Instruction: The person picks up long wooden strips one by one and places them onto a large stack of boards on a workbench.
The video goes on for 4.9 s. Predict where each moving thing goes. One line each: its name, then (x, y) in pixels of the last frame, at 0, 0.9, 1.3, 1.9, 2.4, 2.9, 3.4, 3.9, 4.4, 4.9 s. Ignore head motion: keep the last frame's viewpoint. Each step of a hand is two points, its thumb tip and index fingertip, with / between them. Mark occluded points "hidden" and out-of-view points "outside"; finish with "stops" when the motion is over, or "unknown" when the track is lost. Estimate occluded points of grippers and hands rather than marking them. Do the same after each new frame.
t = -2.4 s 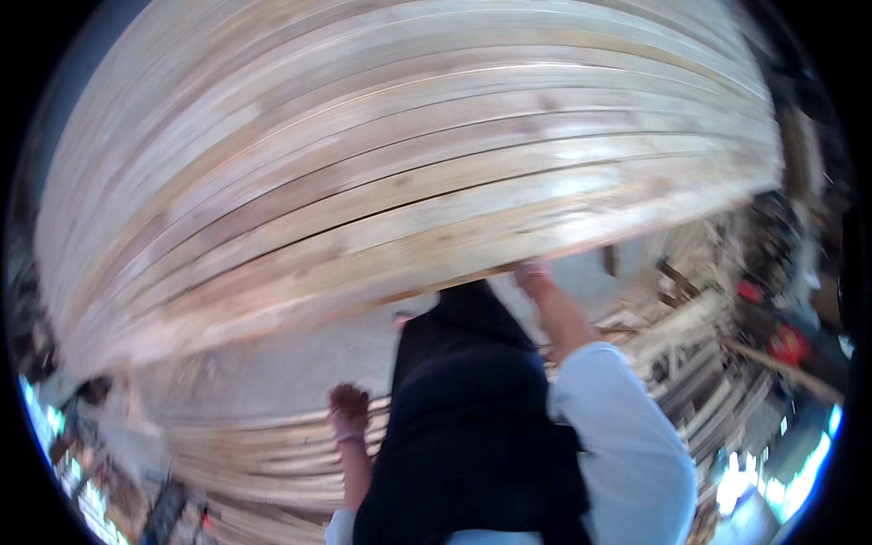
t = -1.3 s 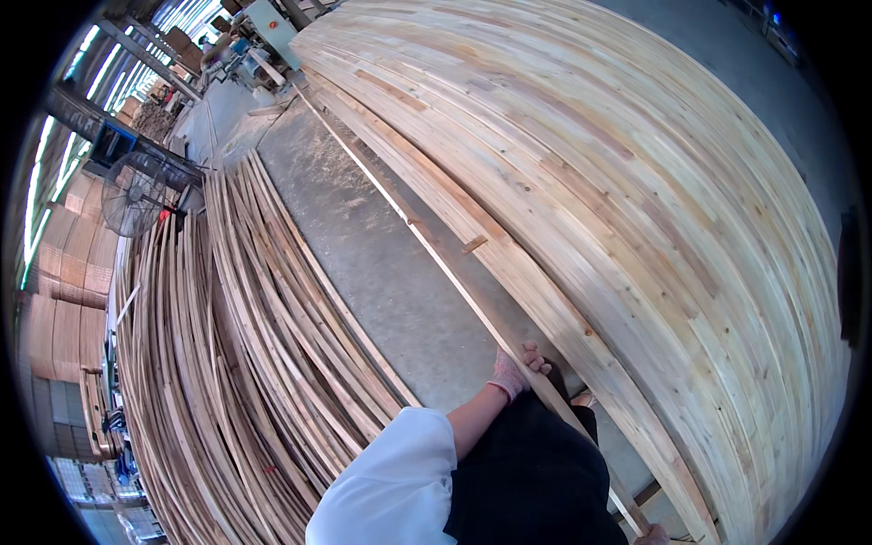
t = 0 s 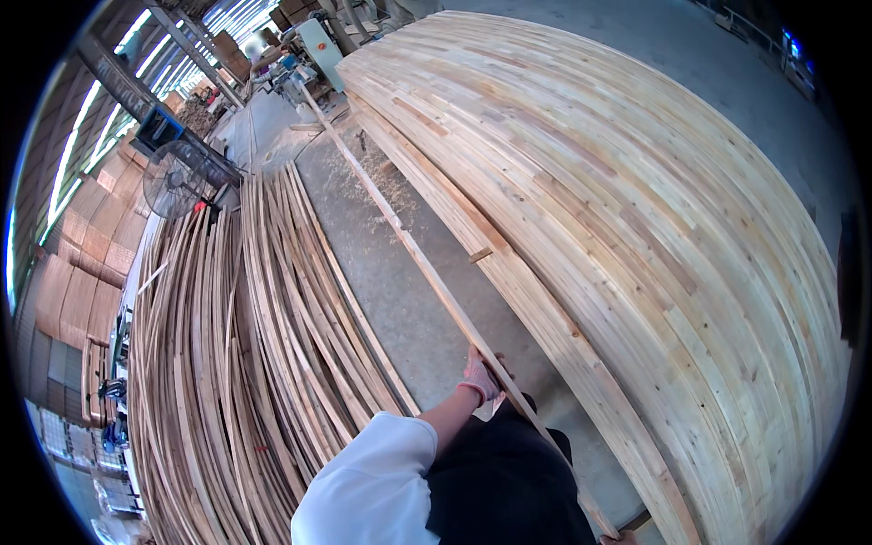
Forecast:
long wooden strip: (443, 294) (469, 293) (417, 209) (389, 168) (375, 157) (324, 92) stops
long wooden strip: hidden hidden hidden hidden hidden (519, 265) (534, 292) (522, 294) (500, 281) (447, 268)
left hand: (473, 342)/(500, 352) (532, 378)/(539, 384) (444, 234)/(454, 239) (438, 233)/(457, 237) (506, 318)/(518, 322) (422, 251)/(421, 260) (486, 324)/(483, 338) (496, 330)/(493, 338) (497, 311)/(513, 322) (473, 295)/(487, 303)
right hand: (606, 531)/(615, 530) (635, 481)/(631, 481) (668, 511)/(664, 517) (568, 345)/(570, 362) (476, 250)/(483, 244) (585, 395)/(588, 405) (608, 423)/(629, 415) (620, 415)/(625, 413) (603, 450)/(614, 445) (593, 531)/(603, 527)

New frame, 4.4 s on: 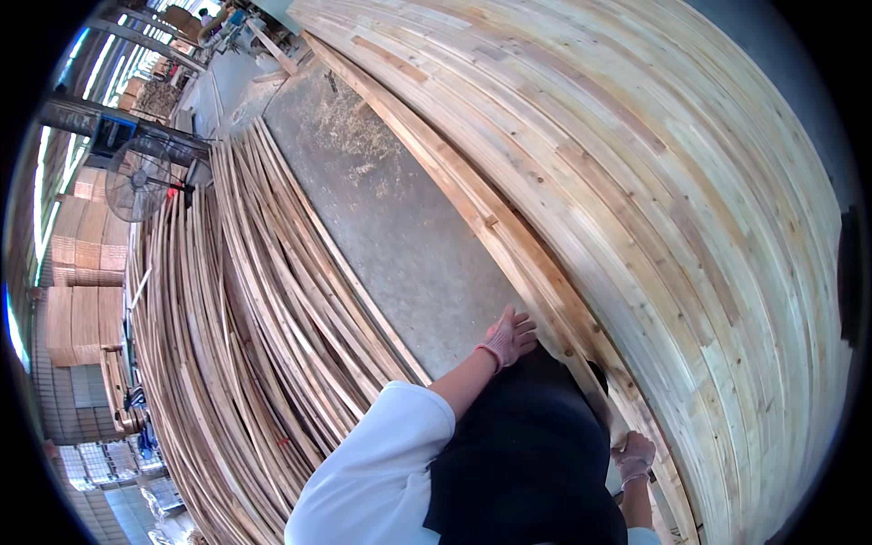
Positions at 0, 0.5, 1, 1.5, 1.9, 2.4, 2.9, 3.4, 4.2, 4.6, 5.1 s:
long wooden strip: (511, 266) (446, 259) (426, 271) (442, 278) (455, 277) (442, 268) (422, 211) (373, 147) (420, 216) (367, 163) (266, 49)
long wooden strip: hidden hidden hidden hidden hidden hidden hidden hidden (546, 276) (546, 276) (586, 325)
left hand: (509, 306)/(527, 318) (480, 294)/(498, 309) (462, 306)/(486, 318) (481, 325)/(510, 338) (515, 364)/(531, 376) (521, 377)/(538, 384) (447, 264)/(466, 272) (376, 183)/(412, 178) (434, 259)/(450, 263) (456, 282)/(475, 288) (485, 323)/(495, 342)
right hand: (616, 451)/(627, 445) (599, 525)/(609, 521) (619, 500)/(620, 501) (607, 507)/(618, 503) (579, 466)/(592, 463) (614, 465)/(623, 459) (657, 541)/(659, 539) (617, 427)/(614, 432) (571, 417)/(581, 418) (538, 385)/(544, 383) (634, 413)/(644, 409)

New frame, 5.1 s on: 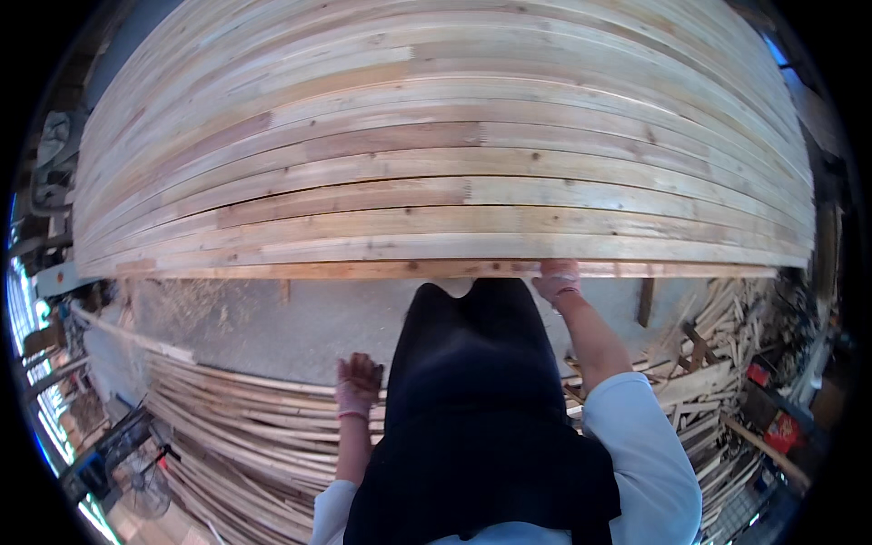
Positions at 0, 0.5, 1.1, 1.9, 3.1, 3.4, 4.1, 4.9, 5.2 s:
long wooden strip: (409, 268) (364, 273) (305, 310) (255, 380) (278, 399) (271, 409) (172, 392) (152, 370) (146, 384)
left hand: (335, 358)/(353, 363) (340, 383)/(355, 382) (337, 346)/(354, 339) (317, 361)/(329, 363) (397, 359)/(413, 348) (414, 360)/(424, 355) (211, 347)/(218, 337) (317, 364)/(337, 350) (292, 350)/(303, 342)
right hand: (536, 276)/(545, 259) (541, 268)/(538, 249) (559, 333)/(566, 320) (598, 383)/(603, 373) (518, 374)/(523, 353) (489, 366)/(489, 347) (625, 330)/(635, 308) (310, 330)/(324, 322) (279, 361)/(278, 342)

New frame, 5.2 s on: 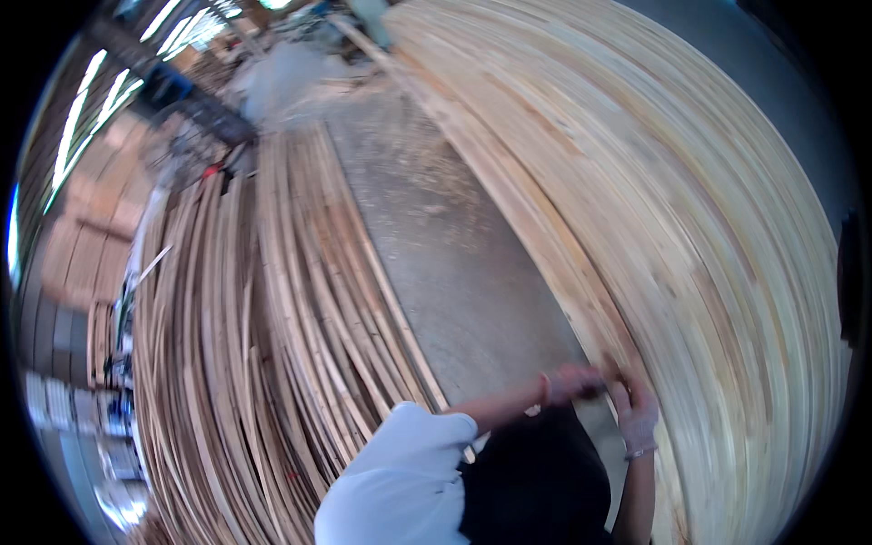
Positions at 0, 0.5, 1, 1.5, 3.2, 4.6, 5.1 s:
long wooden strip: (504, 198) (724, 247) (724, 247) (724, 247) hidden hidden hidden
long wooden strip: hidden (642, 374) (653, 421) (611, 381) (523, 377) (450, 371) (428, 369)
left hand: (601, 380)/(605, 383) (515, 331)/(516, 344) (548, 399)/(548, 414) (576, 427)/(575, 433) (602, 417)/(610, 420) (443, 361)/(460, 358) (409, 350)/(429, 350)
right hand: (620, 388)/(625, 374) (641, 467)/(640, 467) (661, 477)/(658, 484) (652, 483)/(656, 477) unknown

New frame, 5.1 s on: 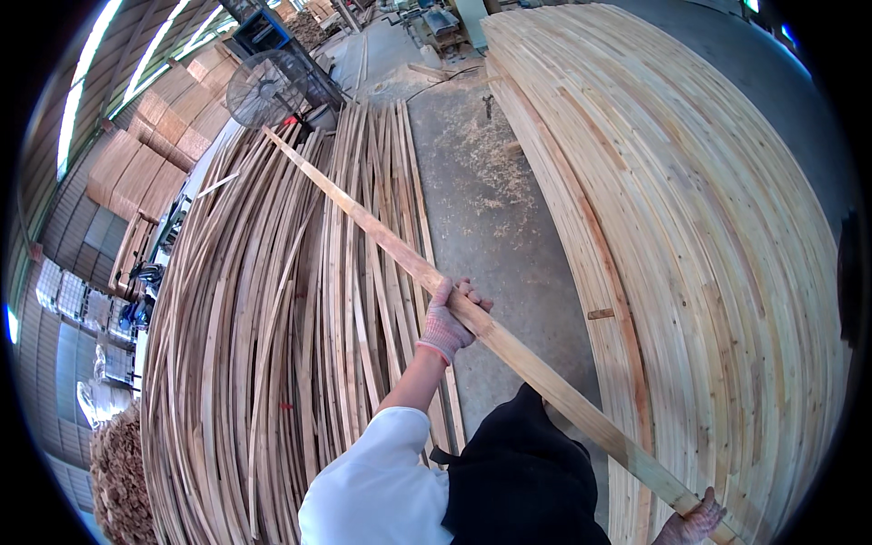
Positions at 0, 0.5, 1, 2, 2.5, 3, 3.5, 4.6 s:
long wooden strip: (456, 302) (448, 302) (515, 341) (590, 279) (585, 263) (591, 247) (615, 356) (634, 518)
left hand: (448, 274)/(463, 281) (434, 274)/(451, 280) (515, 319)/(527, 329) (606, 318)/(614, 325) (597, 283)/(601, 295) (562, 198)/(583, 211) (607, 432)/(612, 437) (631, 543)/(602, 542)
right hand: (702, 498)/(711, 485) (690, 503)/(701, 489) outside (618, 535)/(645, 537) outside (660, 494)/(666, 501) (641, 439)/(638, 443) outside

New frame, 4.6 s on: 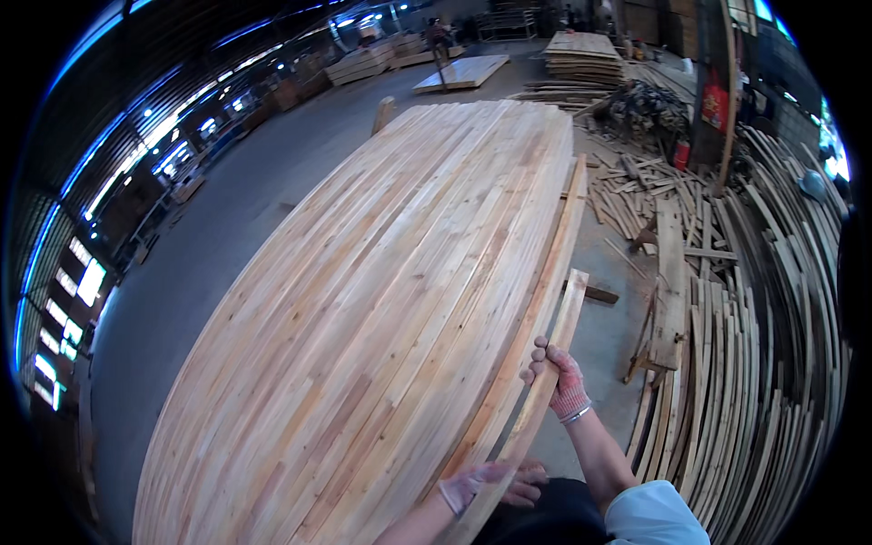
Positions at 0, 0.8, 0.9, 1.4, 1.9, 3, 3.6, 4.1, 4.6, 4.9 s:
long wooden strip: (493, 490) (443, 537) (457, 532) outside outside hidden hidden hidden hidden hidden
long wooden strip: (501, 395) (501, 395) (501, 395) (501, 395) (501, 395) outside outside outside outside outside
left hand: (511, 467)/(537, 470) outside outside outside outside outside outside outside outside outside
right hand: (554, 348)/(542, 341) (498, 451)/(483, 445) (511, 429)/(494, 430) outside outside (498, 420)/(497, 417) (572, 455)/(561, 447) (601, 418)/(583, 406) (615, 400)/(597, 388) (618, 397)/(600, 386)

